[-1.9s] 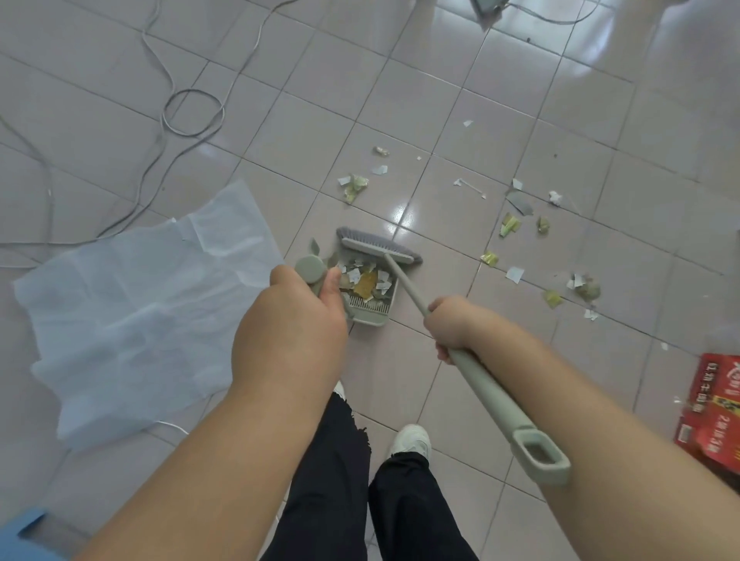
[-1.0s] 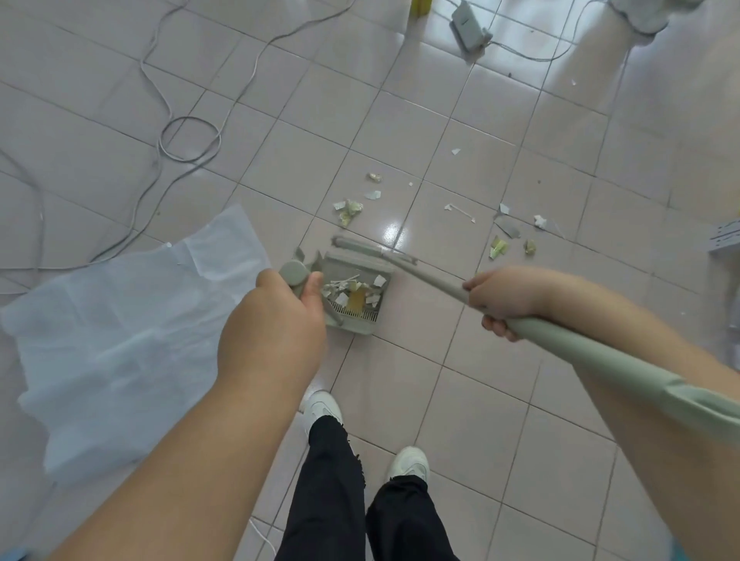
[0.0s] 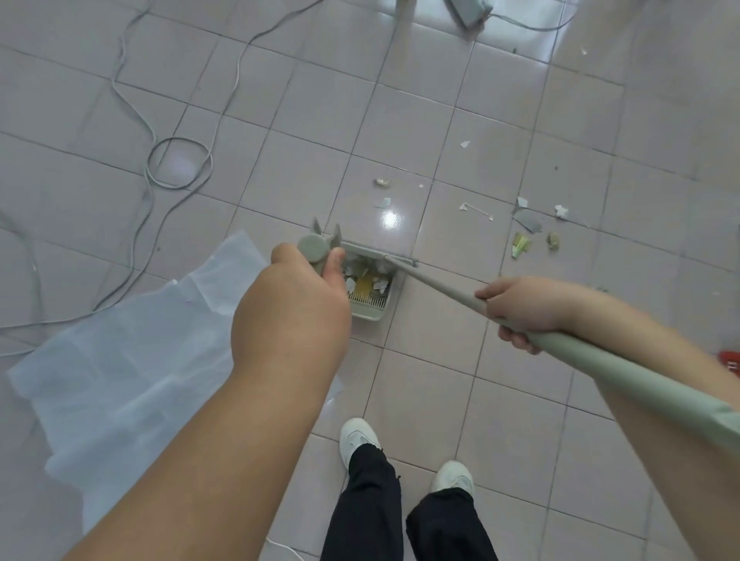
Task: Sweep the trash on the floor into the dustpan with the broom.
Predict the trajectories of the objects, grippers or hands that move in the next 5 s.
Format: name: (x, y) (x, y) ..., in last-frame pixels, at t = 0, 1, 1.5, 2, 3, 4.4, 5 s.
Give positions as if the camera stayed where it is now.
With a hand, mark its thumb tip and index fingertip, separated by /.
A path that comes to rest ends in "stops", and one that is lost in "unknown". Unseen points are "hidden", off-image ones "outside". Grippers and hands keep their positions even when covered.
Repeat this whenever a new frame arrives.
pale green broom: (476, 305) (465, 230) (441, 209) (490, 230) (616, 221) (617, 218) (551, 229)
pale green long-handled dustpan: (365, 286) (390, 250) (416, 207) (426, 216) (571, 202) (557, 150) (534, 173)
left hand: (331, 239)/(303, 268) (357, 173)/(322, 198) (387, 139)/(356, 165) (395, 163)/(361, 189) (544, 165)/(507, 188) (533, 107)/(498, 130) (503, 148)/(464, 170)
right hand: (493, 306)/(471, 300) (479, 232)/(465, 233) (445, 217)/(446, 220) (509, 233)/(487, 227) (636, 227)/(609, 229) (634, 222)/(614, 217) (565, 237)/(548, 239)

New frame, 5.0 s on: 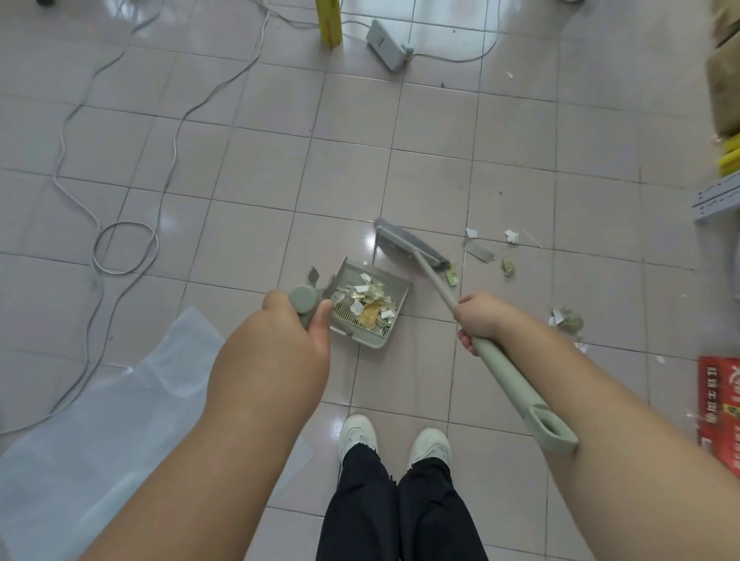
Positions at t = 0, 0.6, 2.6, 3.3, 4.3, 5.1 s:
pale green broom: (452, 304) (491, 303) (417, 423) (589, 431) (679, 483) (640, 498)
pale green long-handled dustpan: (365, 304) (354, 318) (356, 440) (465, 516) (619, 490) (602, 527)
left hand: (322, 291)/(294, 311) (310, 299)/(283, 319) (305, 404)/(277, 423) (427, 483)/(383, 485) (562, 456)/(508, 466) (566, 504)/(510, 506)
right hand: (465, 313)/(452, 314) (507, 307)/(488, 296) (426, 441)/(417, 433) (605, 446)/(584, 437) (702, 505)/(665, 463) (668, 515)/(628, 490)

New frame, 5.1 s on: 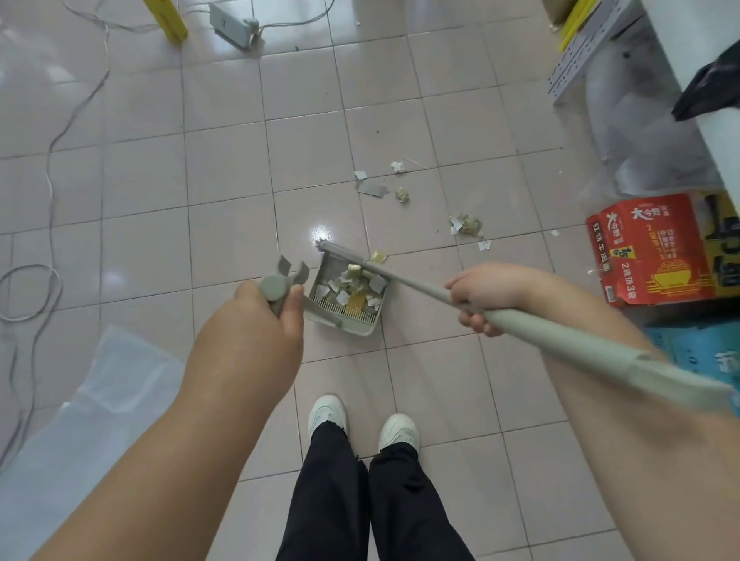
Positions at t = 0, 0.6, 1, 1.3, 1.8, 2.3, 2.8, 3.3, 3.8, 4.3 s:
pale green broom: (445, 297) (432, 274) (437, 331) (461, 301) (386, 293) (437, 316) (520, 281) (559, 253) (509, 270) (481, 256)
pale green long-handled dustpan: (347, 295) (344, 311) (351, 308) (362, 305) (305, 356) (306, 327) (390, 273) (447, 205) (459, 181) (458, 187)
white and yellow paper scraps: (402, 202) (402, 202) (402, 202) (402, 202) (402, 202) (402, 202) (402, 202) (402, 202) (417, 267) (421, 263)
left hand: (292, 277)/(269, 305) (283, 309)/(262, 343) (306, 314)/(281, 342) (308, 311)/(285, 344) (245, 370)/(231, 398) (256, 339)/(238, 367) (359, 257)/(331, 286) (422, 172)/(390, 198) (442, 155)/(408, 180) (441, 160)/(407, 181)
right hand: (458, 297)/(443, 298) (440, 279)/(432, 280) (450, 335)/(435, 335) (476, 307)/(454, 297) (388, 304)/(387, 301) (456, 318)/(437, 315) (533, 287)/(518, 282) (563, 254)/(560, 259) (521, 275)/(505, 272) (489, 261)/(476, 265)

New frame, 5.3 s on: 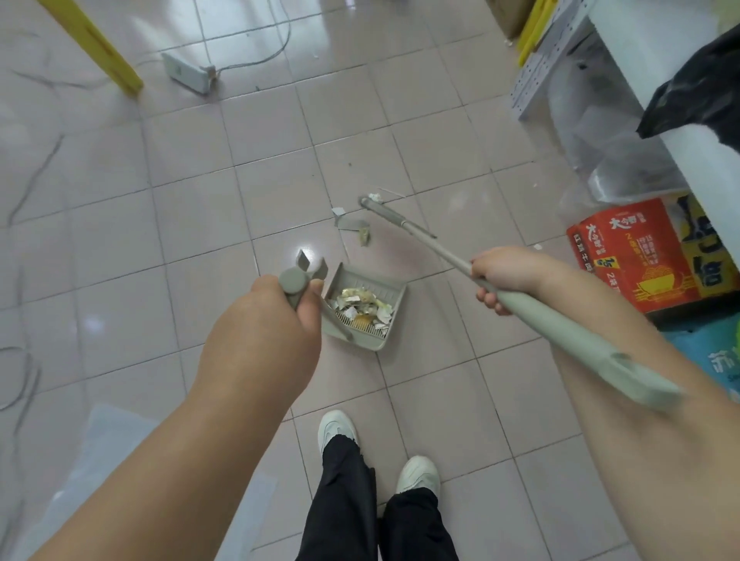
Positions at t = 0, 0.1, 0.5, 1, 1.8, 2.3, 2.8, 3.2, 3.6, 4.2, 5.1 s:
pale green broom: (466, 268) (440, 258) (392, 282) (421, 215) (352, 256) (340, 245) (304, 304) (304, 282) (299, 338) (330, 316) (345, 379)
pale green long-handled dustpan: (362, 308) (339, 304) (284, 262) (249, 240) (219, 248) (168, 298) (151, 307) (154, 311) (167, 322) (188, 332) (201, 369)
white and yellow paper scraps: (363, 310) (350, 308) (334, 286) (318, 280) (313, 287) (298, 313) (292, 312) (293, 311) (296, 320) (299, 331) (305, 348)
left hand: (311, 272)/(287, 306) (293, 274)/(270, 307) (239, 235)/(220, 266) (199, 224)/(185, 259) (177, 239)/(168, 277) (106, 301)/(106, 342) (139, 321)/(120, 355) (139, 325)/(123, 357) (132, 330)/(121, 362) (98, 385)/(101, 418) (164, 385)/(150, 423)
right hand: (475, 274)/(463, 280) (446, 261)/(443, 272) (402, 284)/(393, 292) (425, 215)/(419, 220) (359, 255)/(356, 266) (349, 245)/(348, 252) (312, 307)/(313, 316) (311, 284)/(301, 282) (298, 345)/(303, 346) (340, 320)/(329, 320) (355, 381)/(348, 380)

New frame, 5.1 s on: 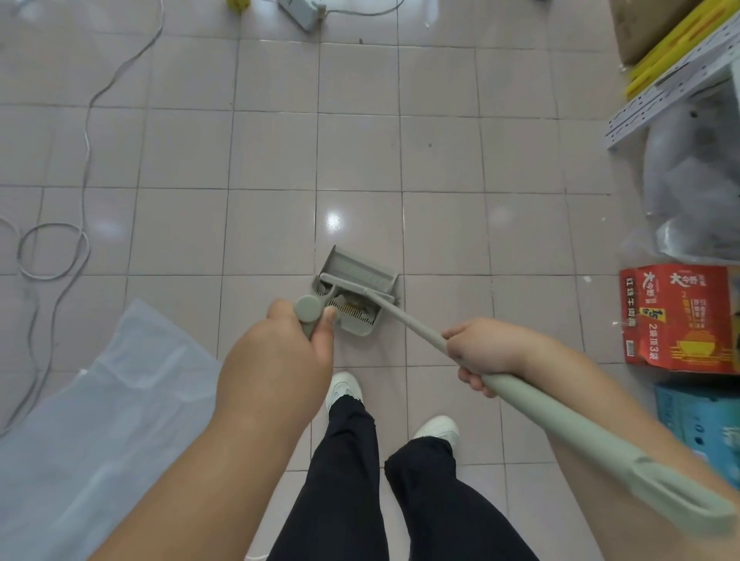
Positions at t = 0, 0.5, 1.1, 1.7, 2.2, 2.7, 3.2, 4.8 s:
pale green broom: (439, 342) (602, 340) outside outside outside (729, 246) (703, 233) (708, 262)
pale green long-handled dustpan: (355, 293) (530, 310) outside outside outside outside outside outside
white and yellow paper scraps: (353, 307) (529, 317) outside outside outside outside outside hidden
left hand: (326, 297)/(296, 327) (515, 302)/(466, 321) outside/(700, 326) outside outside outside/(731, 201) outside outside
right hand: (456, 347)/(438, 345) (620, 348)/(589, 333) outside outside outside outside/(720, 255) (702, 240)/(699, 244) (716, 273)/(700, 275)

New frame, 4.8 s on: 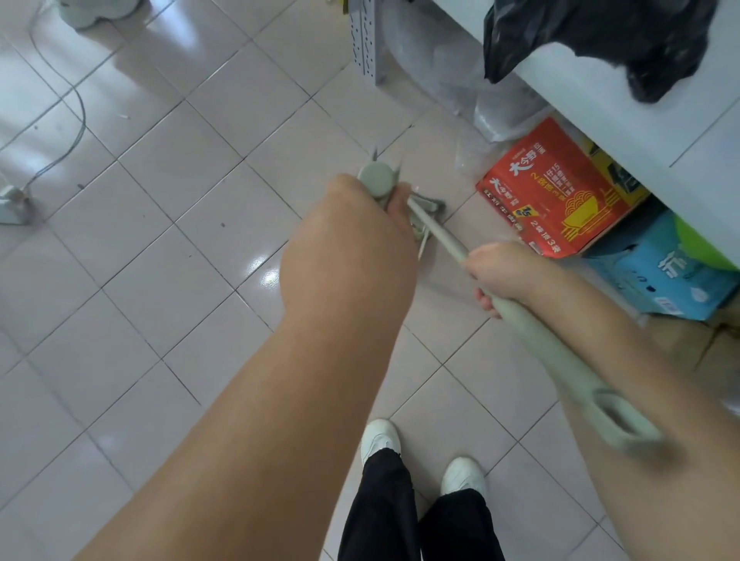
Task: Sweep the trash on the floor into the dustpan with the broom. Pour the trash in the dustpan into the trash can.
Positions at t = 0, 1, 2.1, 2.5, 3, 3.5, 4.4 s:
pale green broom: (461, 257) (518, 299) (463, 342) (437, 334) (445, 430) (451, 409) outside
pale green long-handled dustpan: (416, 229) (414, 264) (362, 386) (368, 388) (390, 395) (410, 412) outside
white and yellow paper scraps: hidden (412, 271) (365, 393) (371, 394) (383, 410) (406, 418) hidden
left hand: (400, 167)/(369, 213) (383, 226)/(347, 265) (323, 395)/(296, 439) (326, 380)/(300, 422) (332, 388)/(305, 443) (342, 418)/(319, 480) outside
right hand: (474, 266)/(466, 275) (537, 298)/(508, 300) (472, 347)/(455, 352) (446, 346)/(445, 363) (461, 452)/(446, 456) (467, 426)/(451, 425) outside

